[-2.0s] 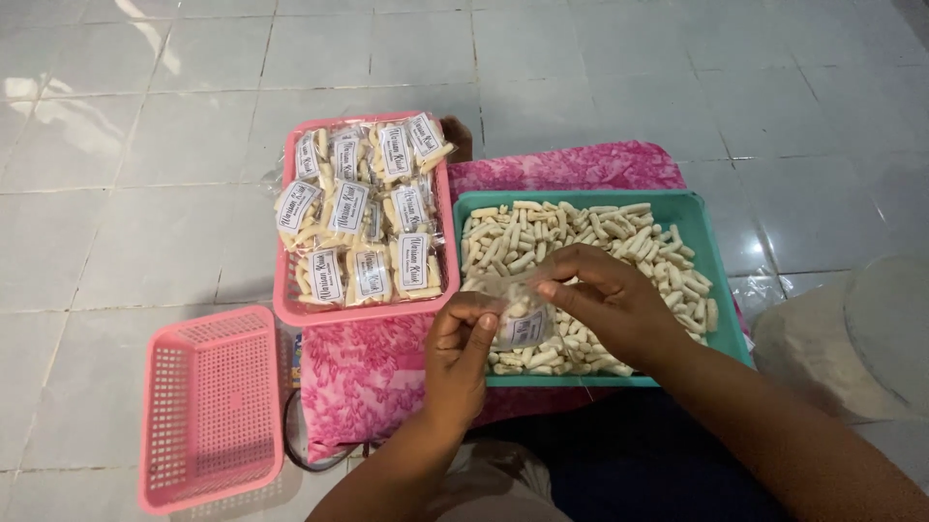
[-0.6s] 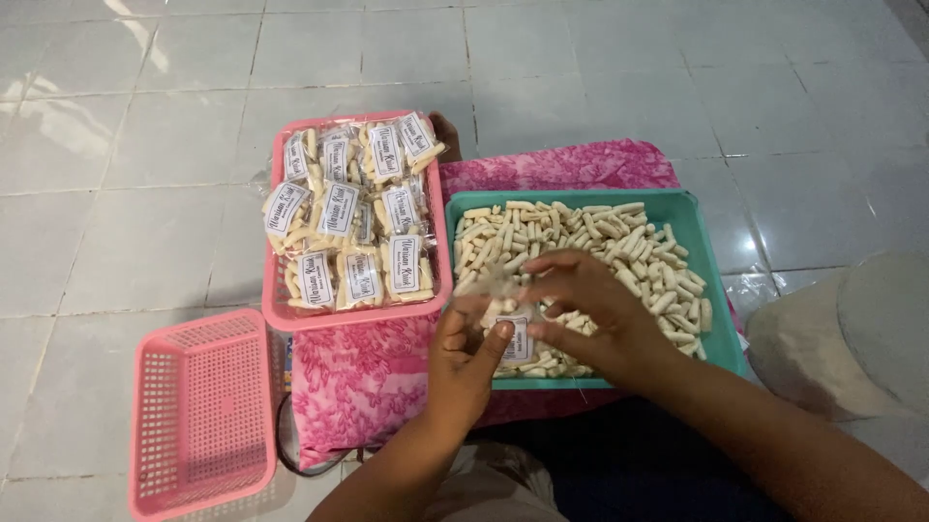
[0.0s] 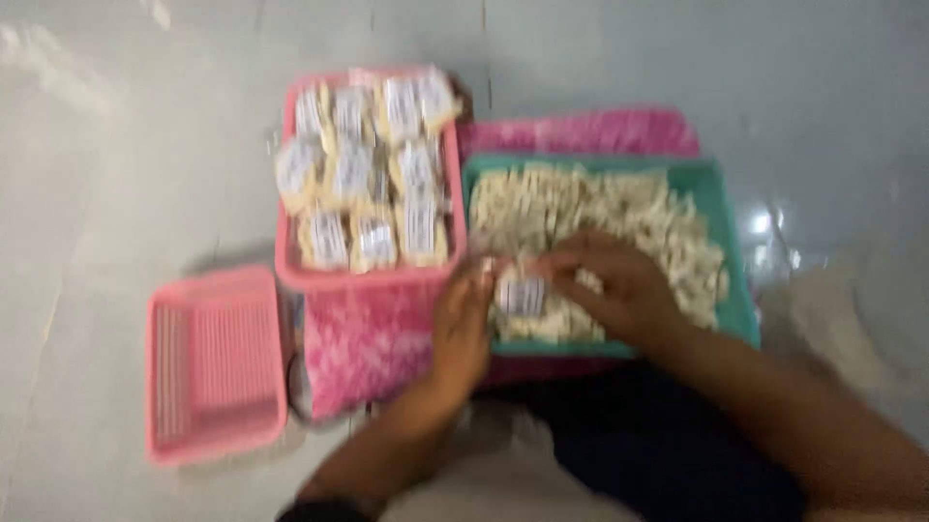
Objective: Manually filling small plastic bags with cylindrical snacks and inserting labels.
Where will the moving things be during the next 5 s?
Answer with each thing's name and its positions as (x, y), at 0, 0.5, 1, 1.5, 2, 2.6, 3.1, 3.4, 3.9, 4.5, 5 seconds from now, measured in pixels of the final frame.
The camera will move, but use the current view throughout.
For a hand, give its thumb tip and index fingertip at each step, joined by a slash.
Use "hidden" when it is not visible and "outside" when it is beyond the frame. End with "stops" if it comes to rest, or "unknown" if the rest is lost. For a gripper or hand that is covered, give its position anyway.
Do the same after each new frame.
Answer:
labeled bag of snacks: (518, 290) (502, 300) (502, 295) (515, 290) (516, 260) (389, 99) (398, 108) (395, 125) (385, 134) stops
left hand: (488, 258)/(514, 254) (466, 263)/(467, 283) (464, 252)/(459, 271) (507, 282)/(517, 251) (518, 269)/(495, 223) (399, 130)/(353, 76) (397, 121)/(366, 76) (395, 117)/(364, 86) (370, 299)/(364, 279) (398, 319)/(377, 282) (396, 311)/(375, 274)
right hand: (553, 266)/(536, 252) (540, 271)/(521, 250) (524, 314)/(517, 256) (523, 294)/(514, 248) (541, 266)/(531, 219) (554, 254)/(539, 221) (554, 261)/(538, 232) (556, 261)/(540, 235) (842, 201)/(848, 175) (722, 289)/(716, 263) (772, 303)/(773, 283)

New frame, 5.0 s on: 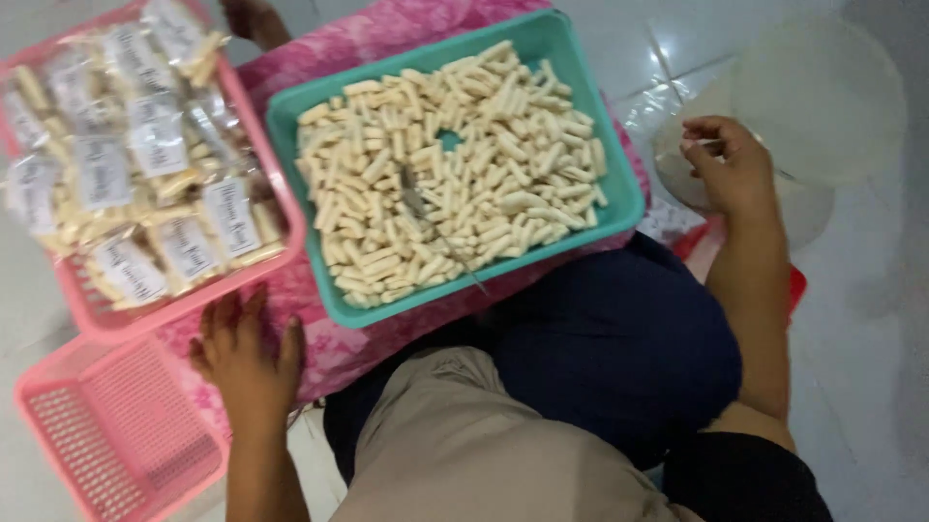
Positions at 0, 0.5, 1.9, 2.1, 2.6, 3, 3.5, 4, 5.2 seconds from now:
stack of clear plastic bags: hidden (760, 268) (760, 268) (760, 268) (760, 268) (760, 268) (760, 268) (760, 268) (722, 301)
right hand: (685, 156)/(682, 133) (617, 177)/(614, 158) (541, 261)/(549, 236) (527, 269)/(528, 249) (592, 277)/(622, 257) (623, 275)/(628, 254) (672, 240)/(671, 233) (607, 201)/(611, 197) (743, 295)/(768, 278)

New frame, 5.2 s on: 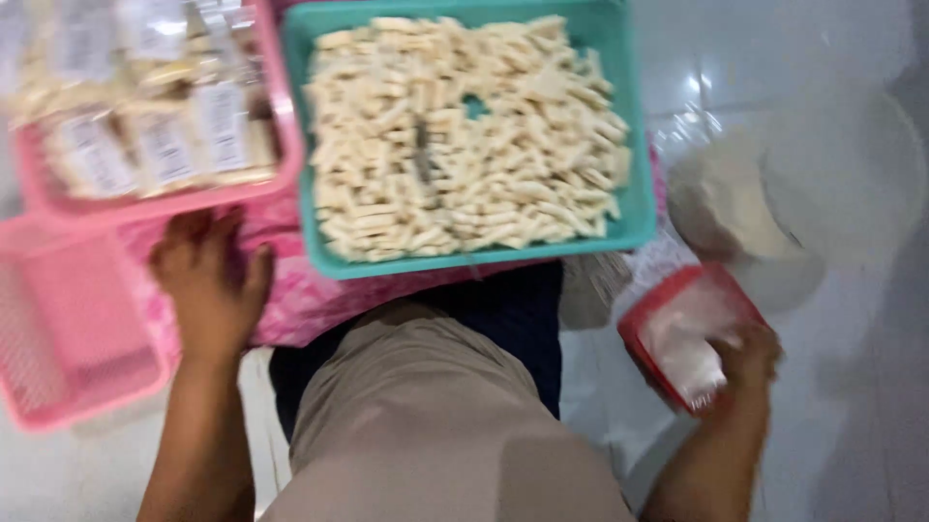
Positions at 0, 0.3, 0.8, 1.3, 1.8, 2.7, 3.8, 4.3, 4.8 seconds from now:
stack of clear plastic bags: (691, 345) (650, 338) (402, 296) (130, 313) (113, 302) (122, 313) stops
small clear plastic bag: hidden hidden hidden hidden hidden (303, 259) (293, 292) (316, 338) (244, 292)
left hand: (272, 251)/(239, 213) (265, 253)/(233, 217) (176, 301)/(166, 270) (241, 303)/(191, 274) (267, 294)/(220, 252) (293, 269)/(271, 218) (297, 316)/(294, 304) (320, 326)/(319, 332) (218, 285)/(222, 300)
right hand: (711, 342)/(739, 333) (802, 332)/(807, 334) (547, 249)/(541, 241) (204, 275)/(209, 244) (214, 242)/(178, 225) (345, 237)/(340, 230) (318, 318)/(319, 309) (317, 319)/(326, 319) (339, 307)/(326, 298)

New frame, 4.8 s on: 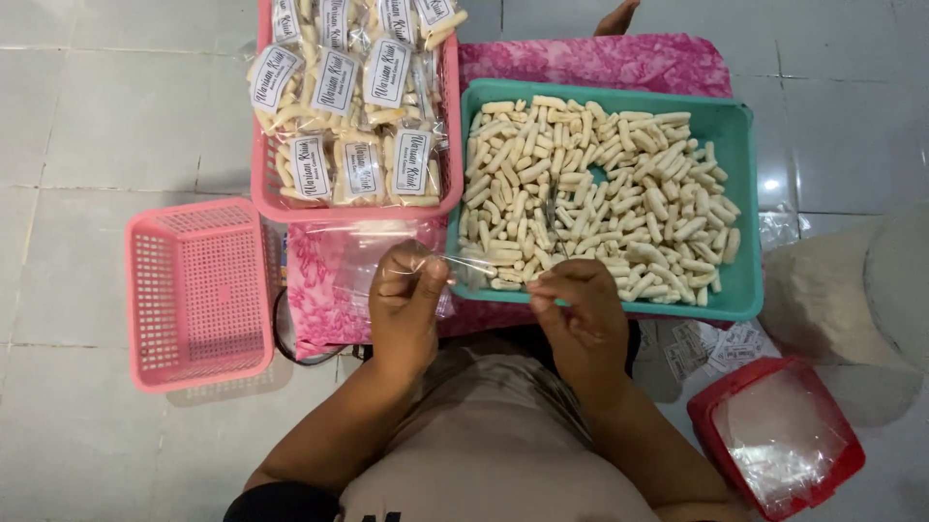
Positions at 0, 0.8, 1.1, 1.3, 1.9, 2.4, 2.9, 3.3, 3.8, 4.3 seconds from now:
small clear plastic bag: (457, 271) (496, 285) (483, 300) (480, 303) (492, 316) (475, 314) (478, 307) (498, 305) (485, 299) (480, 296)
left hand: (443, 262)/(436, 275) (461, 275)/(468, 269) (461, 276)/(454, 285) (464, 287)/(457, 289) (475, 296)/(472, 293) (446, 297)/(445, 294) (449, 293)/(453, 293) (444, 324)/(461, 216) (470, 292)/(462, 229) (458, 271)/(455, 219)
right hand: (533, 297)/(527, 287) (530, 307)/(500, 283) (537, 306)/(499, 286) (508, 323)/(492, 315) (524, 325)/(502, 311) (541, 317)/(487, 326) (519, 321)/(504, 306) (504, 308)/(493, 302) (492, 318)/(480, 291) (479, 319)/(474, 288)

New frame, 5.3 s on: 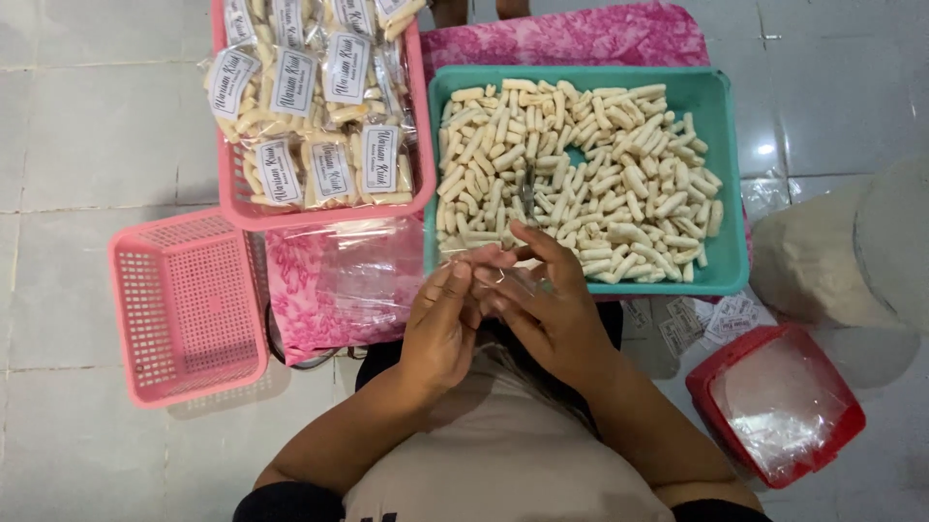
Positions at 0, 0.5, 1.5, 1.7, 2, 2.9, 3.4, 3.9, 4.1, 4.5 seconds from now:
small clear plastic bag: (486, 273) (422, 249) (422, 221) (419, 221) (433, 207) (452, 213) (469, 202) (475, 190) (487, 200) (495, 171)
metal spoon: (528, 200) (528, 200) (557, 234) (554, 224) (561, 219) (570, 213) (549, 209) (585, 201) (568, 203) (645, 206)
left hand: (457, 265)/(489, 246) (370, 227)/(389, 218) (371, 213)/(381, 185) (374, 212)/(384, 181) (382, 203)/(389, 176) (412, 197)/(413, 160) (457, 192)/(483, 173) (469, 185)/(499, 168) (478, 188)/(501, 194) (476, 178)/(498, 159)
right hand: (500, 299)/(481, 268) (539, 278)/(531, 263) (595, 227)/(589, 214) (587, 213)/(580, 202) (615, 204)/(611, 189) (632, 201)/(634, 181) (613, 202)/(614, 183) (652, 198)/(653, 186) (627, 210)/(626, 197) (681, 269)/(667, 239)

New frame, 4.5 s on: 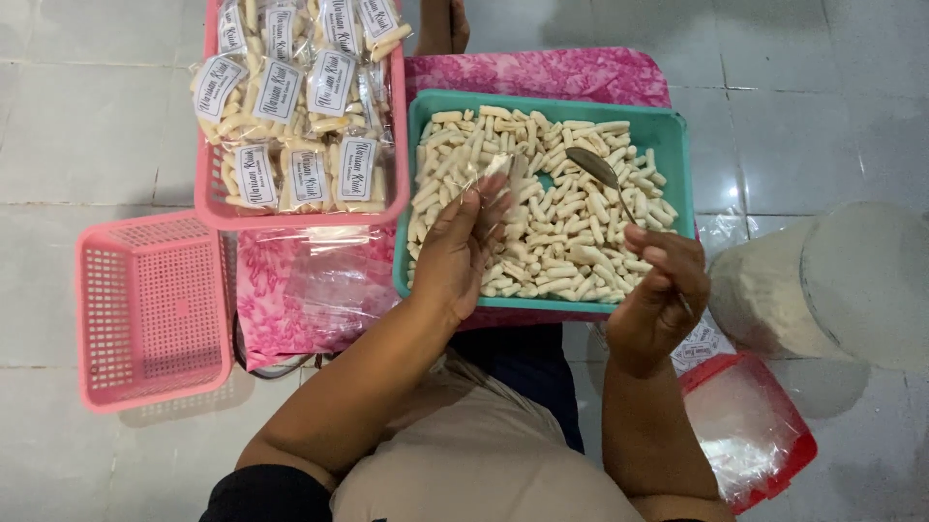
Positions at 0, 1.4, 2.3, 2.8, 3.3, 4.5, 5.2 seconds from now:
small clear plastic bag: (486, 188) (516, 223) (493, 246) (527, 263) (485, 249) (441, 215) (459, 195)
metal spoon: (624, 207) (525, 225) (504, 244) (524, 248) (504, 262) (606, 225) (641, 181)
left hand: (469, 193)/(489, 178) (515, 226)/(542, 225) (549, 270)/(536, 274) (476, 260)/(489, 207) (404, 190)/(420, 184) (360, 162)/(366, 155) (393, 147)/(400, 145)
right hand: (652, 279)/(641, 253) (572, 258)/(562, 249) (576, 260)/(563, 240) (603, 267)/(596, 248) (524, 310)/(520, 311) (626, 211)/(622, 200) (700, 158)/(706, 146)

